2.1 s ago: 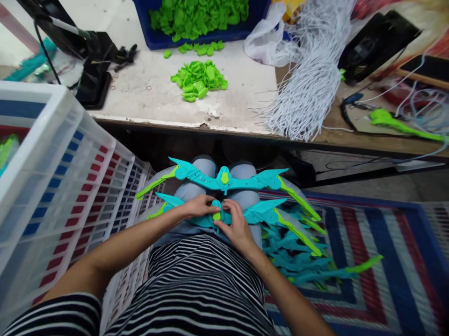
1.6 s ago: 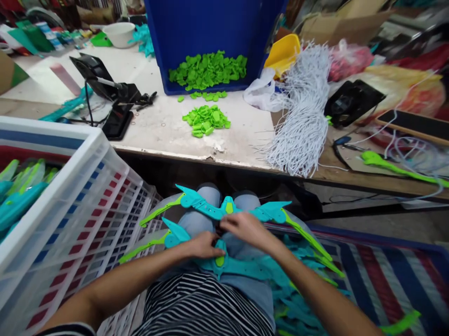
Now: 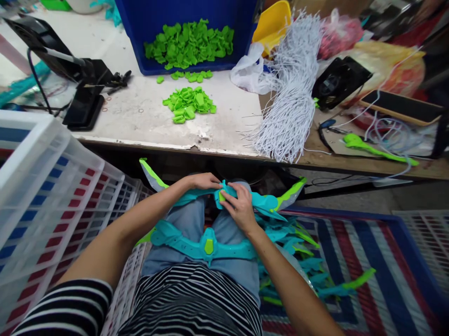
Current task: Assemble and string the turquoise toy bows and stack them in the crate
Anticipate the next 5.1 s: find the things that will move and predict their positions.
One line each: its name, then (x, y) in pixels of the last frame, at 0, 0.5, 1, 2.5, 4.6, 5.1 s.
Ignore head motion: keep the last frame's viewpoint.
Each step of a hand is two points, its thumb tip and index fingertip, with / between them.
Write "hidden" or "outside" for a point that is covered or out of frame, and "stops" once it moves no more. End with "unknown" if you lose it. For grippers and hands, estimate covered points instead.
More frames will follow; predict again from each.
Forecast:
turquoise toy bow with green tips: (208, 246) (208, 246) (208, 246) (215, 239) (204, 224) (205, 226)
left hand: (225, 189)/(219, 192) (224, 196)/(219, 191) (224, 199)/(221, 189) (216, 229)/(208, 234) (194, 233)/(210, 230) (207, 239)/(217, 232)
right hand: (220, 200)/(219, 192) (218, 199)/(223, 180) (220, 203)/(220, 180) (225, 138)/(226, 132) (304, 137)/(296, 151) (313, 187)/(318, 193)

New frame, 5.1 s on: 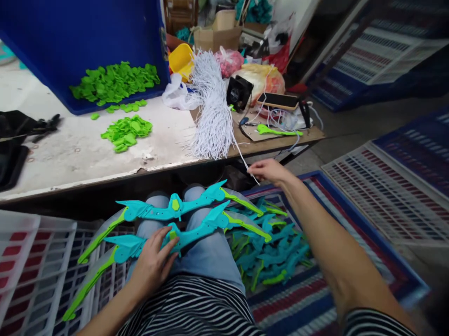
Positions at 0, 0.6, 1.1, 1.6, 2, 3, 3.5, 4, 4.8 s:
turquoise toy bow with green tips: (173, 239) (168, 241) (169, 240) (170, 239) (171, 239) (175, 240) (175, 240) (175, 239) (171, 248)
white bow string: (240, 154) (248, 183) (239, 185) (237, 187) (243, 185) (185, 279) (204, 271) stops
white bow string: (240, 152) (257, 186) (250, 188) (245, 190) (253, 188) (258, 187) (265, 183) (265, 179) (260, 177)
left hand: (174, 250)/(181, 239) (251, 253)/(252, 256) (257, 246)/(259, 248) (260, 249)/(264, 251) (260, 246)/(263, 249) (131, 273)/(128, 272) (264, 232)/(266, 237) (224, 228)/(225, 223) (257, 228)/(257, 230)
right hand: (243, 171)/(249, 174) (273, 245)/(274, 248) (268, 247)/(265, 248) (265, 249)/(261, 248) (269, 245)/(268, 248) (279, 242)/(281, 246) (278, 225)/(275, 226) (267, 222)/(265, 226) (260, 221)/(258, 224)

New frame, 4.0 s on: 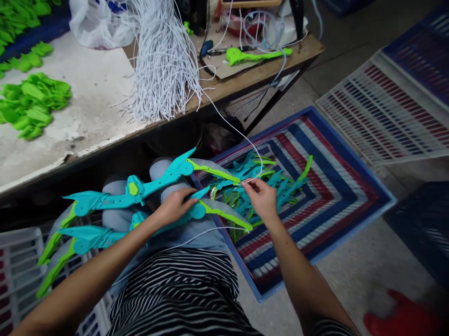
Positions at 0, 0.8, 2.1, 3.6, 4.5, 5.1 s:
turquoise toy bow with green tips: (134, 189) (134, 189) (136, 189) (144, 180) (78, 209) (77, 204)
white bow string: (237, 131) (233, 130) (161, 206) (28, 241) (38, 238) (38, 240)
left hand: (197, 199)/(199, 192) (236, 188)/(237, 190) (120, 219)/(127, 217) outside outside/(5, 217) outside
right hand: (242, 182)/(242, 185) (236, 181)/(235, 185) (124, 202)/(111, 196) (118, 192)/(114, 186) outside outside

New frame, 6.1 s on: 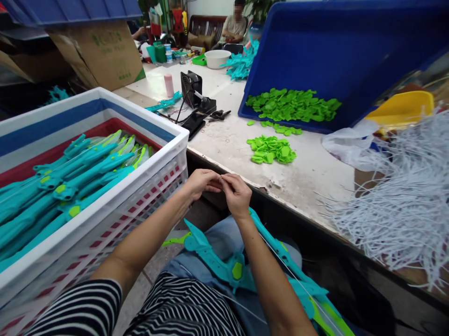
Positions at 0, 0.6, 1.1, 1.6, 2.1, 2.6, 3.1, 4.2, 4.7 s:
turquoise toy bow with green tips: (237, 271) (237, 271) (237, 271) (236, 268) (222, 295) (233, 288) (233, 286) (222, 293) (231, 299)
turquoise toy bow with green tips: (282, 252) (281, 252) (282, 252) (282, 262) stops
white bow string: (237, 302) (237, 302) (237, 302) (229, 311) (221, 321) (205, 312) (205, 296) (202, 289) (216, 300)
white bow string: (281, 261) (278, 271) (262, 266) (242, 273) stops
left hand: (224, 177)/(221, 179) (222, 188)/(222, 190) (215, 195)/(220, 192) (192, 267)/(183, 280) (184, 266)/(181, 274) (160, 232)/(162, 233) (166, 222)/(170, 225) (172, 220)/(171, 216) (182, 210)/(186, 212)
right hand: (223, 179)/(218, 178) (227, 185)/(224, 189) (227, 194)/(222, 193) (182, 242)/(177, 223) (181, 251)/(180, 234) (193, 250)/(189, 241) (192, 250)/(189, 240) (171, 216)/(170, 220) (192, 207)/(189, 213)

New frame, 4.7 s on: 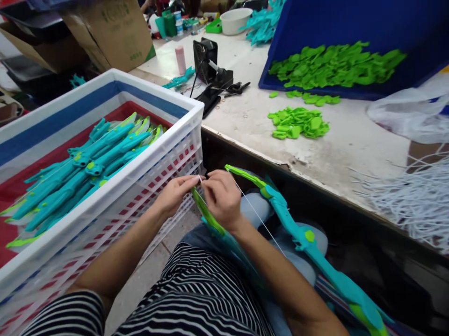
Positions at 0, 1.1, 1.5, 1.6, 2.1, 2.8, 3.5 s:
turquoise toy bow with green tips: (249, 264) (245, 269) (245, 269) (246, 270) (269, 286) (255, 287) (242, 280)
turquoise toy bow with green tips: (307, 239) (307, 239) (307, 239) (307, 239) (307, 239) (312, 274) (390, 295)
white bow string: (235, 261) (240, 263) (239, 259) (240, 260) (269, 278) (254, 292) (252, 280)
white bow string: (274, 240) (274, 240) (274, 240) (274, 240) (275, 251) (276, 261) outside
left hand: (200, 182)/(203, 185) (198, 181)/(196, 183) (199, 187)/(198, 190) (198, 186)/(198, 191) (199, 193)/(204, 187) (248, 265)/(254, 267) (236, 257)/(238, 248)
right hand: (210, 180)/(206, 185) (197, 182)/(191, 184) (201, 183)/(198, 189) (202, 183)/(199, 189) (231, 192)/(226, 189) (280, 234)/(278, 214) (362, 265)/(349, 228)

